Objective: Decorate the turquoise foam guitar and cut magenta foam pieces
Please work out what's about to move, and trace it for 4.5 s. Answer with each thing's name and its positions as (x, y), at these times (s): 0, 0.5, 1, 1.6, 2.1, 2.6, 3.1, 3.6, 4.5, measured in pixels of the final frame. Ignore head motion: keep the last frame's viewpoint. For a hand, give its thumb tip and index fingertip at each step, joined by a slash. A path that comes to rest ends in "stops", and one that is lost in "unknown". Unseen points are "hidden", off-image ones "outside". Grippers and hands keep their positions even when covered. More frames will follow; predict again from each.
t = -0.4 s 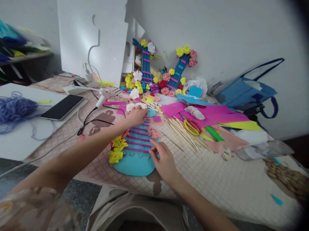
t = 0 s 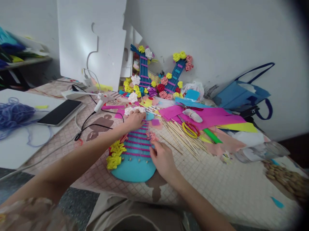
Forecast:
right hand: (153, 147)/(150, 144) (156, 116)/(154, 116) (151, 114)/(149, 114) (151, 115)/(149, 115) (149, 119)/(146, 121) (148, 119)/(147, 121) (147, 119)/(147, 119) (150, 122)/(147, 123) (150, 124)/(148, 125)

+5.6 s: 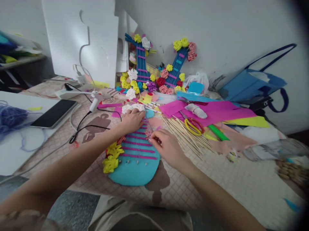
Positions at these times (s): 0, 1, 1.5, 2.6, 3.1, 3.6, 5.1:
white hot glue gun: (96, 100) (96, 100) (96, 100) (92, 96) (69, 112) (111, 185) (135, 192)
left hand: (144, 121)/(145, 115) (143, 122)/(144, 117) (142, 122)/(144, 117) (99, 102)/(95, 100) (71, 124)/(79, 121) (102, 198)/(115, 181) (118, 196)/(131, 185)
right hand: (152, 139)/(151, 143) (148, 164)/(144, 166) (147, 164)/(144, 167) (147, 166)/(142, 166) (147, 165)/(144, 165) (153, 166)/(146, 162) (155, 164)/(149, 160)

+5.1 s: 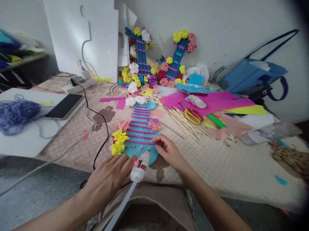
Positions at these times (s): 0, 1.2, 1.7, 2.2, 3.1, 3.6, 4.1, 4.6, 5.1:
white hot glue gun: (141, 166) (104, 104) hidden hidden (104, 93) stops
left hand: (127, 171)/(137, 162) (107, 110)/(105, 110) unknown
right hand: (158, 147)/(152, 143) (155, 147)/(150, 144) (155, 148)/(149, 145) (151, 152)/(147, 147) (149, 151)/(145, 155) (149, 153)/(144, 154) (148, 158)/(145, 155) (158, 161)/(148, 153) (157, 159)/(147, 149)

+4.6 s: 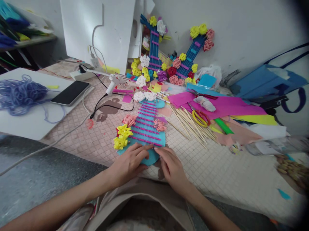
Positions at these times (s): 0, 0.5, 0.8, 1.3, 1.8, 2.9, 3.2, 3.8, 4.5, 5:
left hand: (147, 164)/(148, 162) (147, 165)/(145, 163) (146, 165)/(145, 161) (149, 131)/(149, 132) (157, 128)/(157, 123) (150, 128)/(154, 123) (150, 128)/(153, 122) (150, 129)/(153, 122) (146, 127)/(144, 125) (144, 127)/(144, 128)
right hand: (162, 159)/(153, 149) (160, 157)/(151, 146) (162, 151)/(154, 142) (170, 127)/(167, 132) (164, 130)/(160, 126) (163, 132)/(158, 124) (159, 129)/(155, 118) (159, 128)/(154, 114) (163, 126)/(161, 116) (170, 127)/(167, 123)

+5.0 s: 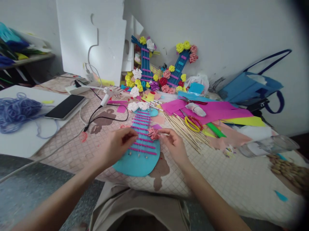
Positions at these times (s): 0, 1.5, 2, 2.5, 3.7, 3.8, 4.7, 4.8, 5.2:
left hand: (136, 137)/(137, 138) (174, 152)/(169, 156) (177, 159)/(172, 168) (174, 151)/(172, 158) (167, 145)/(166, 150) (166, 142)/(164, 148) (134, 90)/(133, 96) (133, 88)/(132, 92) (138, 77)/(138, 76)
right hand: (162, 135)/(159, 131) (168, 148)/(165, 141) (174, 161)/(170, 149) (179, 156)/(171, 145) (187, 158)/(175, 143) (191, 152)/(176, 141) (160, 128)/(156, 125) (160, 125)/(157, 125) (173, 100)/(171, 102)

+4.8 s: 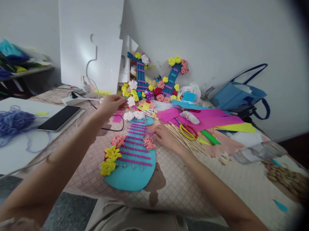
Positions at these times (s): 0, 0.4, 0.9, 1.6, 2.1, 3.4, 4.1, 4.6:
left hand: (128, 100)/(127, 104) (133, 89)/(133, 88) (154, 92)/(155, 91) (158, 103)/(160, 104) (158, 104)/(158, 106) (157, 119)/(157, 122) (155, 122)/(156, 127) (153, 121)/(154, 123)
right hand: (155, 134)/(153, 135) (167, 110)/(166, 112) (172, 118)/(168, 119) (162, 106)/(161, 108) (158, 102)/(159, 106) (162, 117)/(158, 129) (159, 120)/(156, 131) (159, 120)/(156, 133)

